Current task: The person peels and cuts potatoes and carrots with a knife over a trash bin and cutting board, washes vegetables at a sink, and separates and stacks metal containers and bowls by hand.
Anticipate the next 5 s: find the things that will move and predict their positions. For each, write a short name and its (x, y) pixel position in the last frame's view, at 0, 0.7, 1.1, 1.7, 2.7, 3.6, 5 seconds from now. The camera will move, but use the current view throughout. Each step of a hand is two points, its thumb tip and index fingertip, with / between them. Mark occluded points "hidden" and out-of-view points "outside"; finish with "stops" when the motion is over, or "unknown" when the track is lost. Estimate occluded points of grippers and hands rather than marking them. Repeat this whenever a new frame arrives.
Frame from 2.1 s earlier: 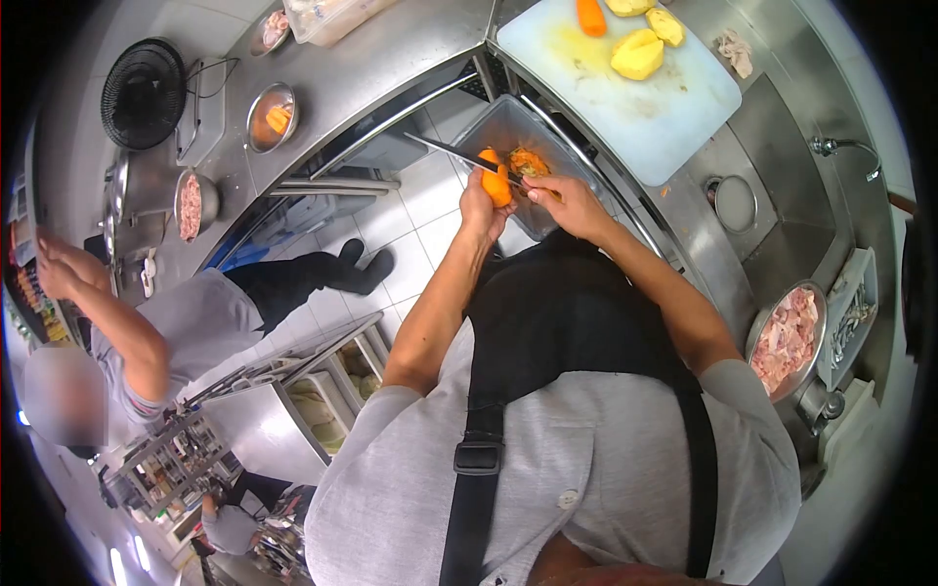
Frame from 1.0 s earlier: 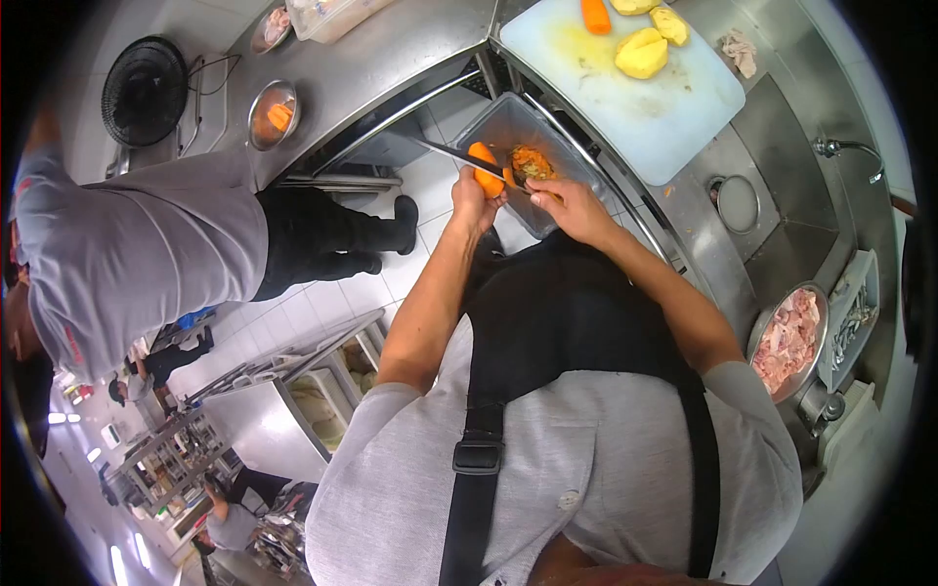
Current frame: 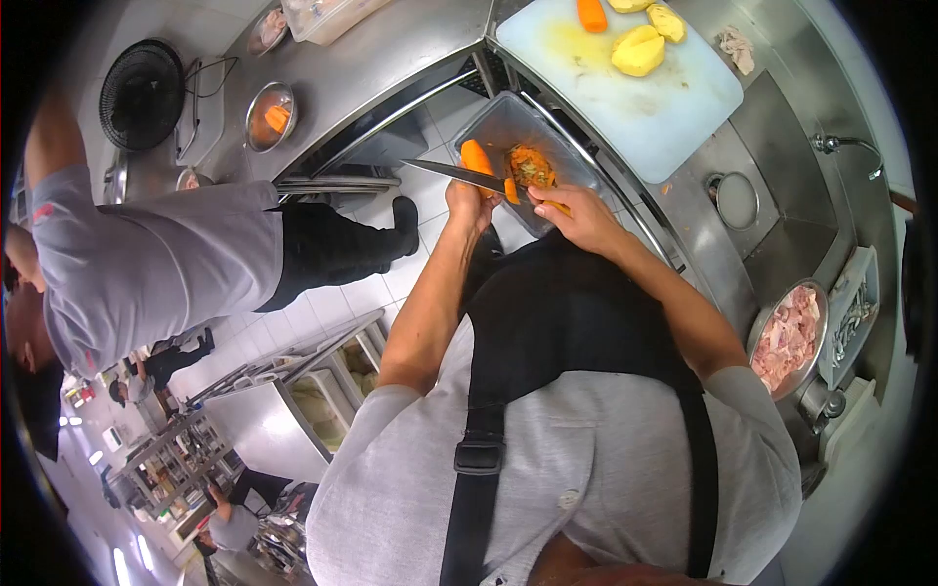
thick peeled carrot: (478, 164) (492, 181) (477, 165) (499, 184) (488, 184) (488, 184) (418, 221)
orange-handled knife: (491, 183) (495, 155) (492, 189) (483, 160) (492, 158) (488, 165) (617, 250)
left hand: (462, 160)/(481, 161) (476, 174)/(502, 174) (458, 156)/(477, 153) (480, 168)/(505, 170) (473, 174)/(500, 175) (470, 171)/(498, 177) (409, 207)/(435, 203)
right hand: (540, 208)/(533, 191) (531, 178)/(529, 168) (543, 215)/(535, 196) (533, 188)/(526, 172) (530, 180)/(525, 169) (538, 190)/(532, 175) (626, 254)/(623, 265)

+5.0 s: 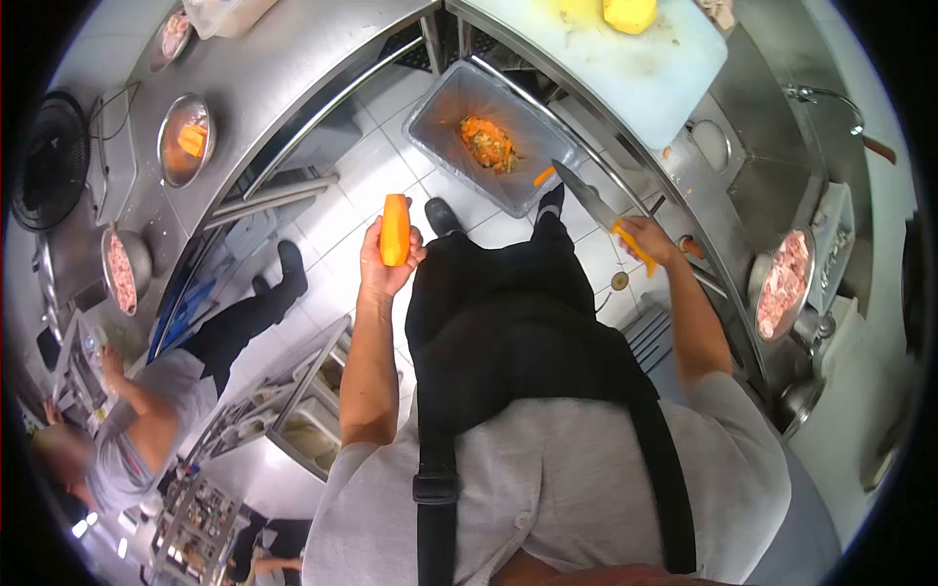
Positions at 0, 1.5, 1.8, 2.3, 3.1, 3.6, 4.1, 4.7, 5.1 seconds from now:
thick peeled carrot: (394, 230) (456, 179) (423, 177) (344, 176) (570, 11) (792, 117) (795, 131) outside outside
orange-handled knife: (602, 214) (568, 240) (516, 225) (449, 169) (683, 51) stops
gray trash bin: (491, 139) (448, 145) (425, 151) (369, 108) hidden hidden hidden hidden hidden
left hand: (380, 216)/(409, 203) (454, 192)/(440, 169) (426, 186)/(407, 175) (351, 166)/(335, 165) (618, 3)/outside (809, 122)/(794, 123) (811, 95)/(804, 82) outside outside
right hand: (622, 222)/(618, 233) (564, 261)/(564, 251) (513, 236)/(512, 234) (447, 185)/(447, 180) (719, 77)/(747, 77) (827, 130)/(809, 114) (811, 127)/(803, 121) outside unknown

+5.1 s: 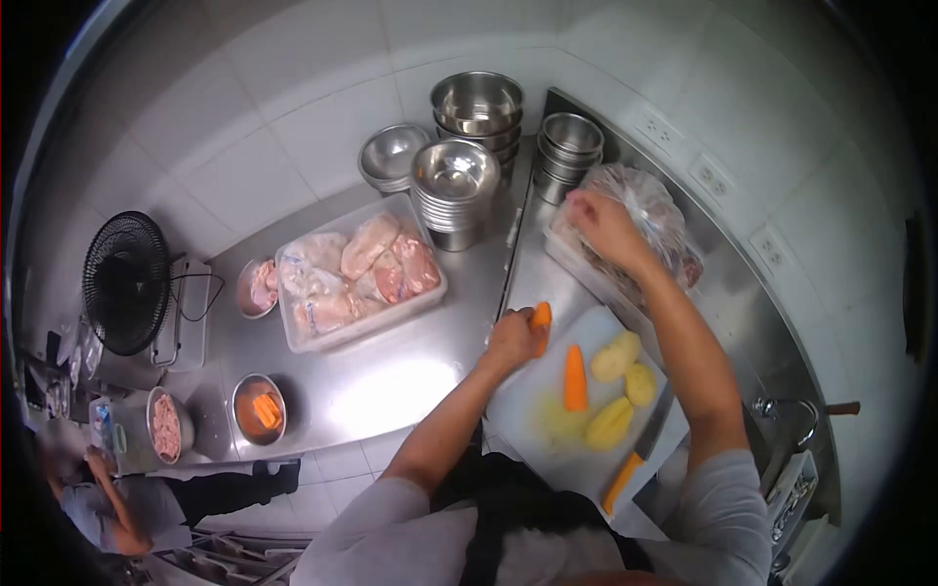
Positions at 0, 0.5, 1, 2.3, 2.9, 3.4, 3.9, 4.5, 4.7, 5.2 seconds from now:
nested steel pots (upper pair): (476, 105) (481, 108) (492, 110) (499, 110) (506, 109) (500, 107) (518, 85) (612, 205) (509, 333) (480, 371)
nested steel pots (lower pair): (491, 152) (491, 152) (491, 152) hidden hidden hidden (479, 125) (475, 254) (410, 346) (395, 385)
left hand: (539, 319)/(528, 305) (452, 115)/(437, 125) (456, 110)/(450, 124) (504, 156)/(449, 125) (505, 155)/(448, 122) (504, 154)/(440, 118) (469, 206)/(445, 177) (467, 358)/(459, 310) (402, 410)/(399, 398) (450, 448)/(423, 364)
right hand: (572, 209)/(572, 201) (506, 108)/(512, 118) (519, 116)/(525, 125) (495, 141)/(496, 132) (497, 136)/(497, 133) (498, 126)/(490, 121) (523, 72)/(529, 74) (673, 198)/(656, 211) (538, 323)/(534, 338) (499, 364)/(501, 372)

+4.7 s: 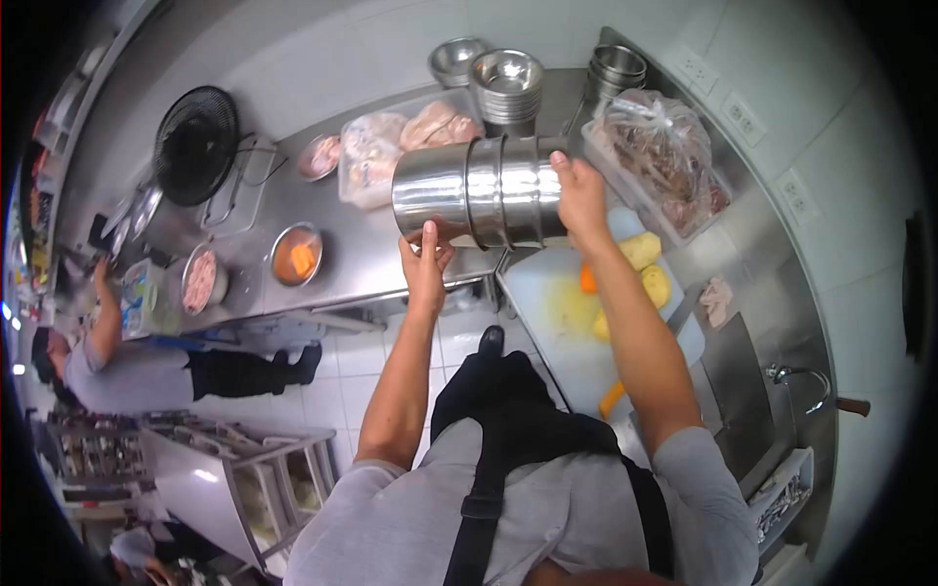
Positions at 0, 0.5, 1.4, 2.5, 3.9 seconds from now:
nested steel pots (upper pair): (535, 189) (505, 225) (515, 223) stops
nested steel pots (lower pair): (447, 195) (431, 236) (445, 232) (446, 228) (438, 228)
left hand: (427, 227)/(428, 229) (463, 282)/(454, 188) (476, 277)/(477, 183) (457, 269)/(462, 177) (490, 271)/(487, 178)
right hand: (555, 155)/(552, 177) (520, 198)/(522, 216) (532, 198)/(525, 212) (521, 223)/(528, 236) (525, 209)/(529, 224)

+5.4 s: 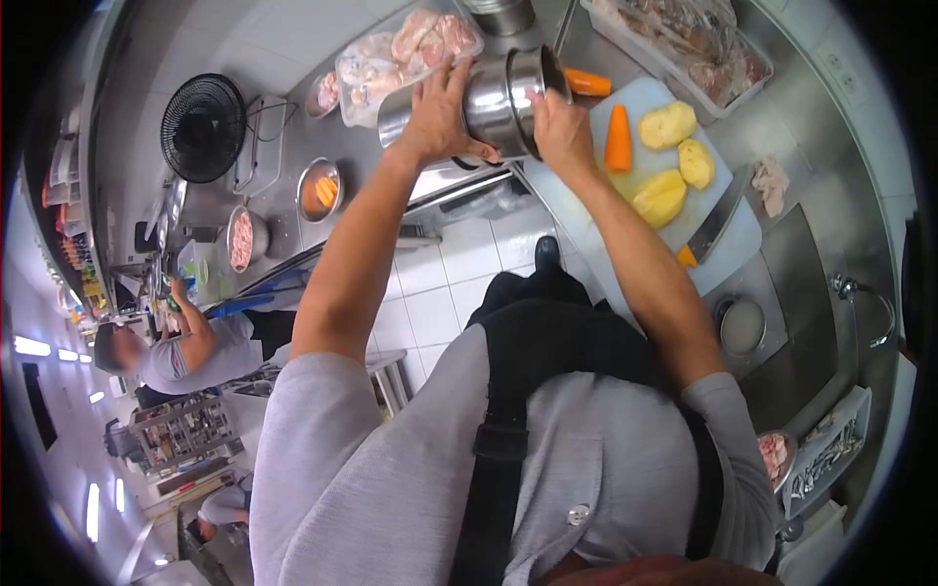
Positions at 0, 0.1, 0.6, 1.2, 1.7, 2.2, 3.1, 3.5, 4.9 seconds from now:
nested steel pots (upper pair): (531, 100) (526, 101) outside outside outside stops
nested steel pots (lower pair): (437, 117) (434, 124) (402, 136) (387, 123) (388, 121) (406, 147) (476, 205) (465, 202) (376, 203)
left hand: (492, 155)/(467, 55) (472, 169)/(451, 73) (430, 170)/(400, 95) (431, 165)/(406, 89) (442, 143)/(387, 77) (441, 175)/(402, 101) (444, 230)/(459, 229) (426, 223)/(437, 225) (396, 256)/(349, 205)
right hand: (528, 96)/(539, 111) (534, 83)/(546, 100) outside outside (446, 81)/(455, 86) (426, 115)/(441, 129) (531, 221)/(519, 208) (518, 222)/(511, 211) (414, 150)/(424, 162)

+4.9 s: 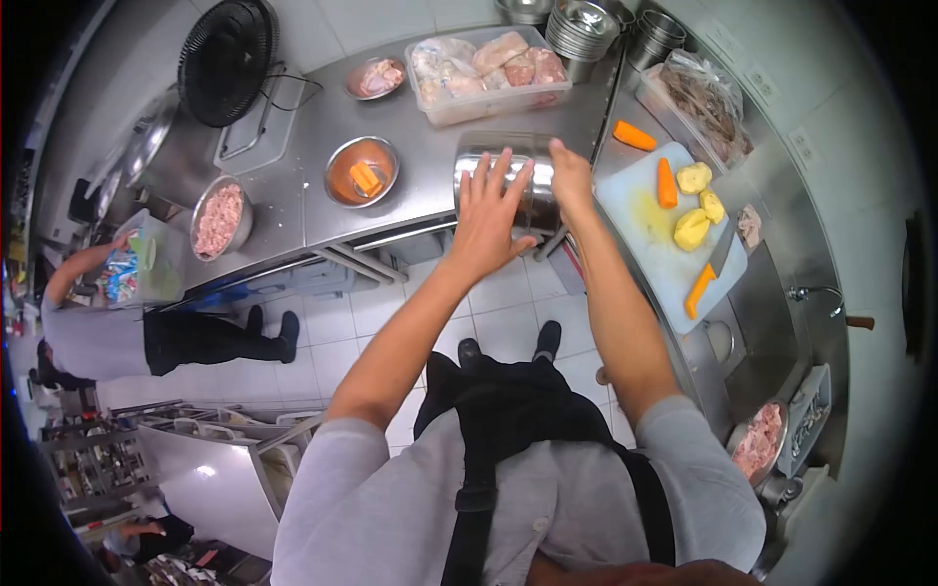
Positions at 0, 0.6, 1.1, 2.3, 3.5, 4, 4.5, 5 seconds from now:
nested steel pots (lower pair): (507, 182) (529, 139) (551, 128) (527, 153) (575, 169) (556, 218) (557, 245) (557, 242)
left hand: (532, 238)/(524, 164) (548, 176)/(547, 97) (564, 167)/(554, 81) (564, 187)/(548, 110) (507, 194)/(519, 196) (508, 232)/(525, 230) (507, 261)/(520, 257) (508, 246)/(522, 246)
right hand: (556, 143)/(545, 160) (551, 99)/(549, 118) (564, 81)/(561, 95) (562, 121)/(555, 133) (610, 221)/(596, 212) (597, 254)/(583, 247) (587, 263)/(576, 253) (595, 251)/(581, 243)

